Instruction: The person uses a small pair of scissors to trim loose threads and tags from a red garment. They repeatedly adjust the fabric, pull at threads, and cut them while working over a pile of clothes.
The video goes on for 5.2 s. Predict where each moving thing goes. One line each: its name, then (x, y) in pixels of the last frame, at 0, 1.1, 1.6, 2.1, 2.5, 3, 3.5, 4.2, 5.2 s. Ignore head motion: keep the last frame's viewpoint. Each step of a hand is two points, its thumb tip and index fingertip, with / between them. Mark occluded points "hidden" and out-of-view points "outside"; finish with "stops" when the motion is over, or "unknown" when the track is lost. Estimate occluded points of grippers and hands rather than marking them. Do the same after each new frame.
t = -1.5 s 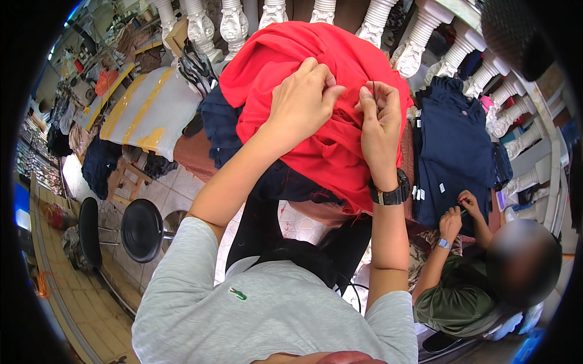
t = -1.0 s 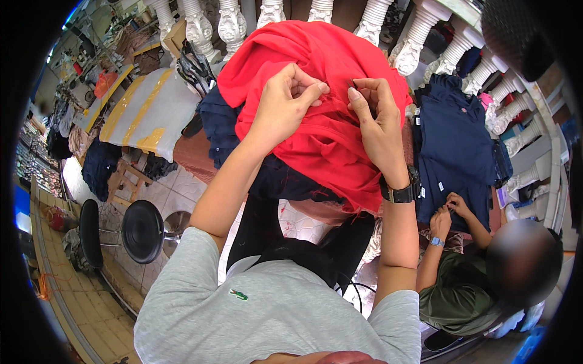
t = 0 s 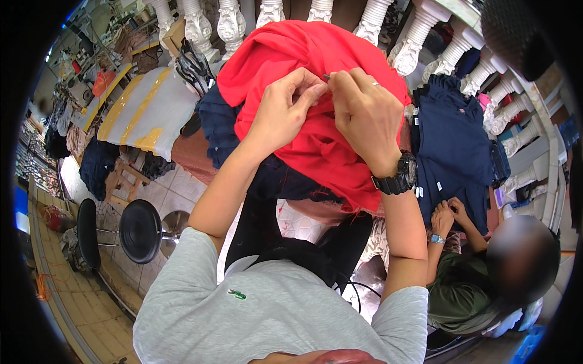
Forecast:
small black thread snips: (332, 79) (346, 112) (366, 106) (356, 116) (355, 116) (336, 113) (379, 119) (332, 144) (347, 152)
left hand: (320, 87)/(320, 89) (322, 98)/(320, 101) (314, 98)/(313, 100) (319, 106)/(316, 104) (315, 96)/(313, 99) (320, 96)/(318, 99) (322, 117)/(333, 103) (317, 95)/(316, 96) (323, 117)/(320, 98)
right hand: (340, 89)/(339, 83) (341, 110)/(345, 109) (355, 103)/(363, 97) (340, 115)/(347, 107) (338, 115)/(344, 108) (332, 110)/(336, 109) (366, 120)/(371, 104) (342, 119)/(311, 141) (356, 129)/(327, 147)

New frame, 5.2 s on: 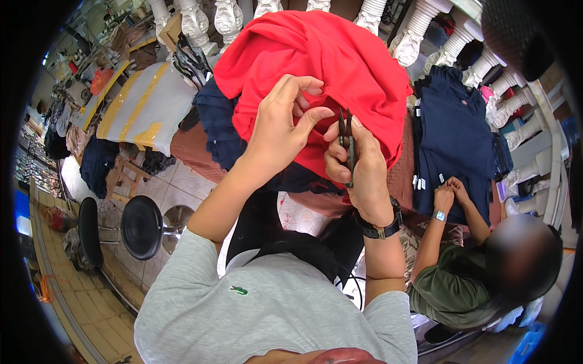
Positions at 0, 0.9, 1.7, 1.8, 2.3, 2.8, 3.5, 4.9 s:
small black thread snips: (348, 142) (329, 125) (331, 128) (328, 127) (345, 137) (386, 116) (389, 96) (388, 96)
left hand: (322, 106)/(319, 87) (313, 94)/(312, 99) (310, 98)/(308, 99) (308, 97)/(307, 99) (307, 145)/(304, 145) (309, 86)/(313, 77) (305, 64)/(310, 72) (338, 72)/(335, 71)
right hand: (356, 119)/(327, 138) (334, 99)/(316, 121) (336, 108)/(315, 132) (332, 104)/(314, 128) (342, 111)/(337, 144) (354, 100)/(358, 94) (360, 85)/(355, 73) (358, 86)/(359, 75)

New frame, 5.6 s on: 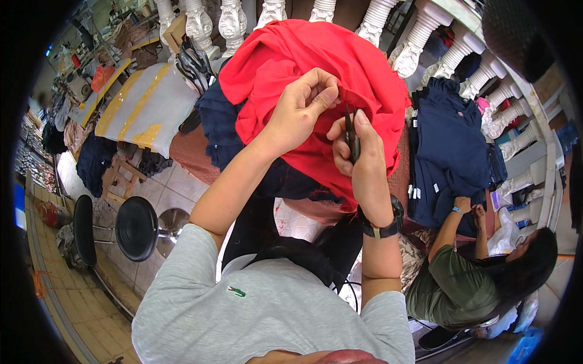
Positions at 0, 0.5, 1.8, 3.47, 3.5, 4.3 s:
red shirt: (319, 86) (317, 87) (316, 90) (312, 93) (312, 93) (335, 95)
small black thread snips: (352, 136) (346, 133) (327, 137) (327, 155) (326, 155) (398, 148)
left hand: (337, 88)/(337, 91) (339, 94)/(337, 98) (316, 126)/(313, 127) (313, 133)/(313, 133) (313, 133)/(313, 132) (315, 35)/(326, 21)
right hand: (359, 112)/(333, 142) (348, 100)/(338, 134) (333, 128)/(317, 150) (331, 145)/(318, 166) (329, 144)/(317, 165) (368, 130)/(396, 123)

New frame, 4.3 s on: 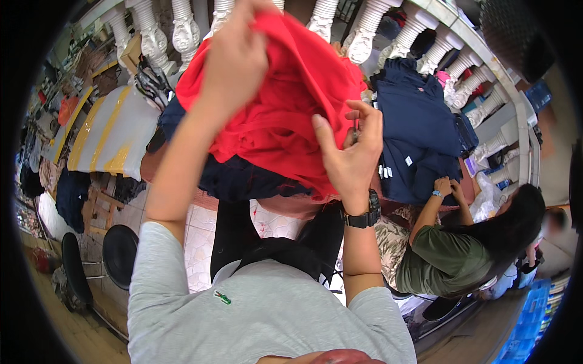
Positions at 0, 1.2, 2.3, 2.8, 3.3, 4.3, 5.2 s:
red shirt: (284, 89) (272, 71) (274, 88) (267, 90) (265, 92) (267, 103) (266, 103)
small black thread snips: (355, 129) (348, 59) (390, 64) (370, 111) (353, 136) (318, 183) (311, 169)
left hand: (258, 35)/(267, 20) outside (314, 84)/(301, 68) (327, 103)/(321, 77) (306, 131)/(309, 112) (295, 144)/(289, 141) (293, 146)/(288, 136)
right hand: (323, 117)/(349, 106) (318, 58)/(334, 56) (374, 64)/(372, 59) (344, 99)/(348, 82) (322, 125)/(324, 119) (318, 165)/(302, 163) (314, 143)/(307, 172)

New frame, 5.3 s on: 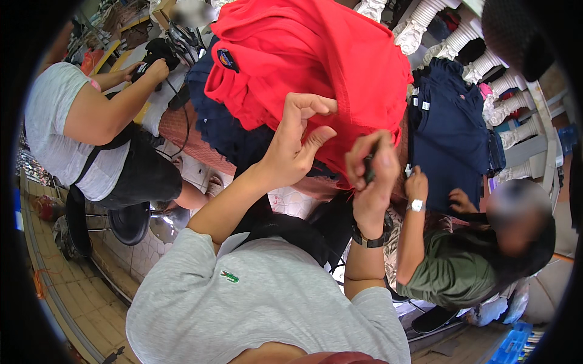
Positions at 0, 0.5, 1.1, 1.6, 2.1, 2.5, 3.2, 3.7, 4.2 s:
red shirt: (312, 73) (311, 58) (309, 64) (311, 67) (308, 64) (305, 59) (308, 66) stops
small black thread snips: (369, 167) (392, 129) (382, 141) (346, 159) (340, 153) (342, 153) (343, 158) (339, 155) (332, 149)
left hand: (334, 132)/(327, 111) (355, 109)/(361, 87) (339, 113)/(335, 100) (331, 123)/(327, 118) (329, 124)/(327, 123) (332, 125)/(328, 112) (336, 121)/(333, 110) (329, 115)/(324, 115) (327, 119)/(324, 119)
right hand: (382, 145)/(362, 159) (367, 103)/(373, 93) (355, 115)/(359, 108) (353, 136)/(329, 157) (346, 120)/(333, 153) (347, 125)/(335, 155) (352, 140)/(327, 156) (344, 139)/(324, 154) (338, 123)/(326, 149)

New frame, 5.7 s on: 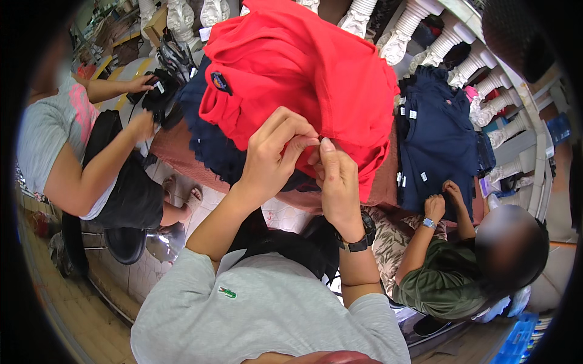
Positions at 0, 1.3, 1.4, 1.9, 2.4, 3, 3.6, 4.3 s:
red shirt: (302, 84) (313, 79) (307, 82) (302, 80) stops
small black thread snips: (321, 155) (385, 115) (388, 105) (385, 128) (376, 138) (378, 140) (381, 141) (338, 151)
left hand: (310, 137)/(308, 135) (325, 27)/(333, 13) (329, 34)/(328, 17) (358, 107)/(365, 88) (344, 100)/(342, 98) (339, 104)/(338, 103) (351, 111)/(350, 104) (338, 110)/(336, 112)
right hand: (325, 143)/(311, 164) (361, 93)/(361, 82) (369, 88)/(363, 84) (366, 109)/(360, 104) (358, 122)/(352, 120) (358, 124)/(355, 118) (349, 125)/(358, 113) (351, 135)/(325, 148)

